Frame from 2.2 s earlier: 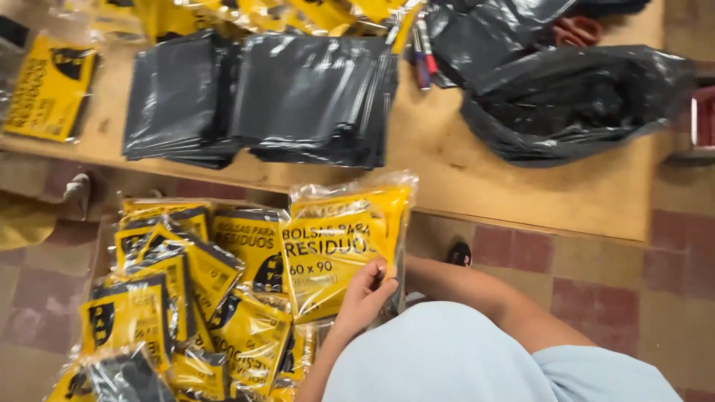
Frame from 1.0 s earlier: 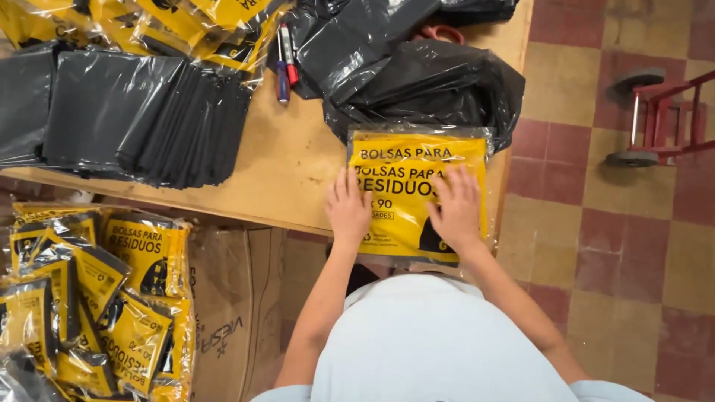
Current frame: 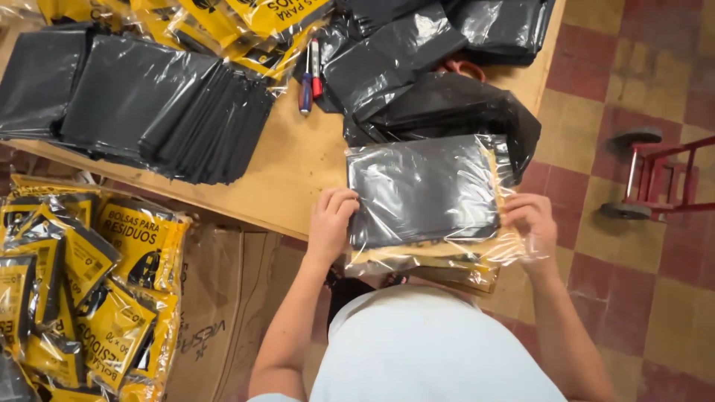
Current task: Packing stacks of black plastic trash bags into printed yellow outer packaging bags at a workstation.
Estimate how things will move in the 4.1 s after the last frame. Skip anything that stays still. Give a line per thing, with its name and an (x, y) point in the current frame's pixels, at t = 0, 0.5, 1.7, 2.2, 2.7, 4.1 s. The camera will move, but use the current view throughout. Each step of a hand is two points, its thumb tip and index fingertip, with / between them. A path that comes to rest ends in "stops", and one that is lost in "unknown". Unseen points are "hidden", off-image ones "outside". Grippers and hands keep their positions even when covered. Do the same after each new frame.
yellow trash bag pack: (425, 199) (421, 201) (420, 201) (424, 206) (494, 183) (426, 209)
left hand: (353, 208)/(355, 208) (403, 206)/(398, 181) (344, 226)/(357, 216) (374, 208)/(381, 201) (415, 171)/(417, 169) (383, 196)/(361, 192)
right hand: (495, 219)/(502, 222) (408, 208)/(407, 184) (449, 212)/(439, 200) (493, 230)/(475, 211) (497, 236)/(504, 206) (456, 229)/(483, 219)

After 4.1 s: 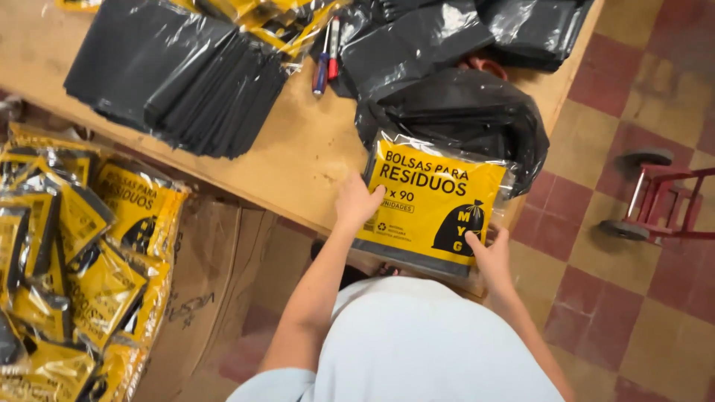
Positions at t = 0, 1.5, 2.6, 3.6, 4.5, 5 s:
yellow trash bag pack: (430, 210) (391, 206) stops
yellow trash bag pack: (103, 293) (84, 293) (88, 320) (69, 355) stops
yellow trash bag pack: (136, 210) (136, 210) (136, 210) (135, 207) (159, 229) (201, 254)
left hand: (387, 191)/(365, 184) (122, 313)/(97, 306) (70, 309)/(70, 301) (161, 251)/(147, 243) (160, 246)/(162, 246) (168, 249)/(157, 218)
right hand: (456, 233)/(485, 226) (231, 237)/(220, 220) (153, 242)/(154, 228) (190, 283)/(184, 277) (148, 234)/(175, 225) (205, 261)/(207, 251)

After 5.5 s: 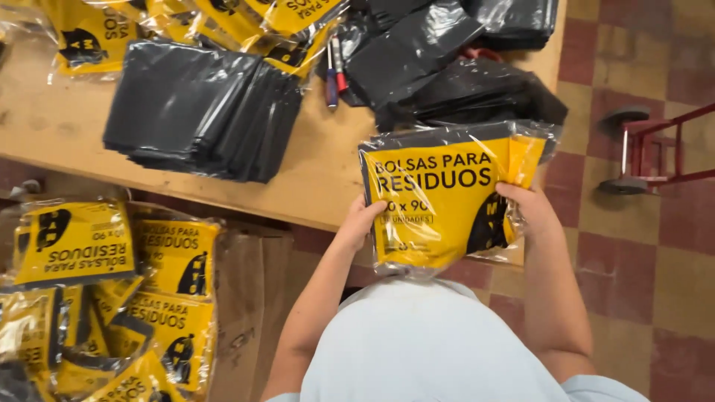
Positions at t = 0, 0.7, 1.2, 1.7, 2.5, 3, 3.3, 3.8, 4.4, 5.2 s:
yellow trash bag pack: (449, 199) (473, 186) (474, 186) (479, 188) (474, 192) (466, 193) (471, 192) (462, 195) stops
yellow trash bag pack: (179, 257) (179, 257) (179, 257) (179, 257) (179, 257) (179, 257) (179, 257) (179, 257) (179, 257) (145, 244)
left hand: (390, 204)/(385, 193) (428, 187)/(415, 174) (423, 181)/(405, 172) (418, 181)/(406, 171) (420, 180)/(409, 167) (419, 179)/(405, 167) (417, 177)/(407, 164) (316, 219)/(308, 215) (201, 293)/(191, 276) (149, 276)/(142, 274)
right hand: (487, 200)/(498, 170) (485, 185)/(499, 173) (495, 182)/(501, 186) (499, 177)/(521, 186) (490, 197)/(506, 199) (494, 195)/(506, 195) (488, 199)/(505, 196) (505, 176)/(546, 153) (337, 218)/(341, 193) (257, 259)/(249, 242)

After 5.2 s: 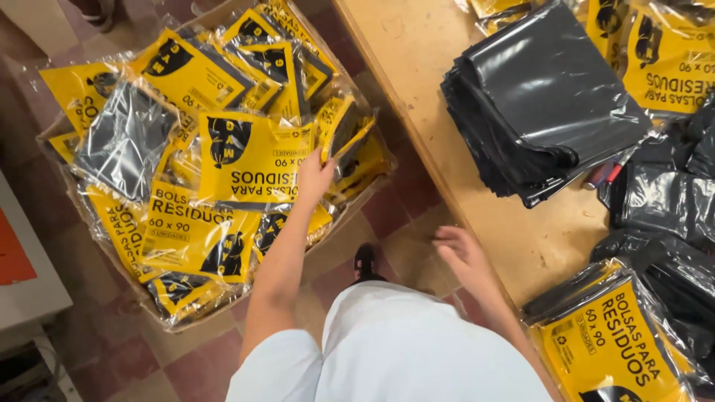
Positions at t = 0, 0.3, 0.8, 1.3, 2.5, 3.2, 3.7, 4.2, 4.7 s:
yellow trash bag pack: (344, 132) (386, 195) (478, 267) (676, 385) (645, 370) (613, 326) stops
yellow trash bag pack: (255, 159) (255, 159) (255, 159) (255, 159) (255, 159) (255, 159) (294, 154) (288, 164) (284, 177)
left hand: (336, 164)/(326, 154) (385, 227)/(380, 214) (414, 232)/(415, 222) (627, 321)/(615, 316) (625, 333)/(617, 322) (417, 229)/(414, 225) (304, 188)/(306, 199) (270, 200)/(267, 198) (263, 204)/(257, 197)
right hand: (442, 248)/(444, 227) (406, 218)/(412, 195) (496, 284)/(508, 270) outside outside (692, 382)/outside (581, 304)/(602, 291) (510, 267)/(515, 253) (489, 264)/(487, 253)

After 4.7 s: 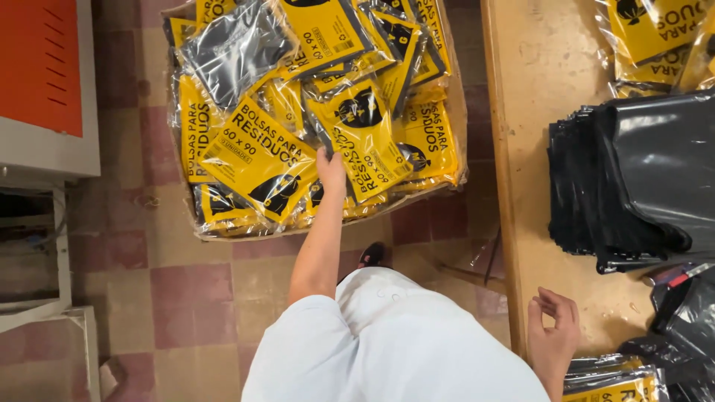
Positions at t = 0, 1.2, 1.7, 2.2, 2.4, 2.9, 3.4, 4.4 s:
yellow trash bag pack: (360, 140) (460, 228) (446, 107) (556, 12) stops
yellow trash bag pack: (237, 50) (237, 50) (237, 50) (237, 50) (237, 50) (239, 44) (266, 47) (486, 208)
left hand: (338, 153)/(334, 145) (416, 223)/(423, 211) (450, 102)/(442, 89) (518, 25)/(499, 19) (462, 61)/(459, 59) (300, 82)/(303, 67) (308, 74)/(311, 53) (426, 182)/(430, 175)
right hand: (537, 302)/(539, 291) (543, 225)/(545, 223) (550, 292)/(549, 294) (541, 306)/(537, 302) (538, 301)/(534, 297) (518, 286)/(512, 283) (500, 278)/(494, 272) (521, 269)/(507, 253)

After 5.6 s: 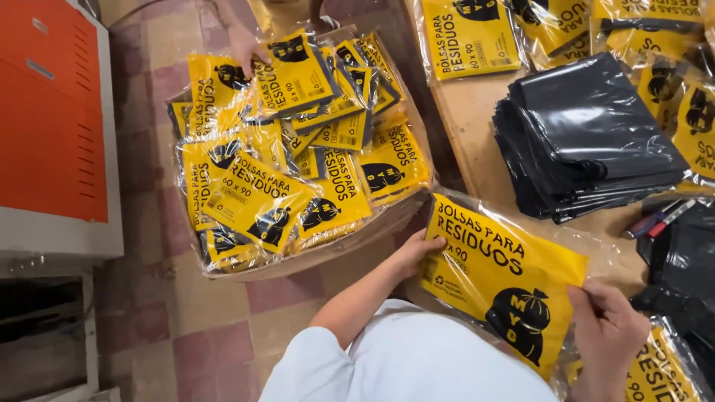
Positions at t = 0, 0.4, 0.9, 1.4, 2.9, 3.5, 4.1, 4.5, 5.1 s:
yellow trash bag pack: (503, 285) (485, 282) (488, 265) (475, 270) (671, 397) outside outside outside (637, 329)
left hand: (447, 241)/(451, 238) (432, 240)/(438, 237) (344, 217)/(329, 194) (427, 241)/(436, 214) (578, 303)/(578, 279) (622, 356)/(603, 330) (644, 373)/(632, 346) (584, 318)/(580, 300) (545, 256)/(537, 232)
right hand: (574, 285)/(580, 287) (564, 282)/(568, 284) (524, 267)/(529, 264) (492, 270)/(494, 269) outside outside outside outside (644, 363)/(654, 373)

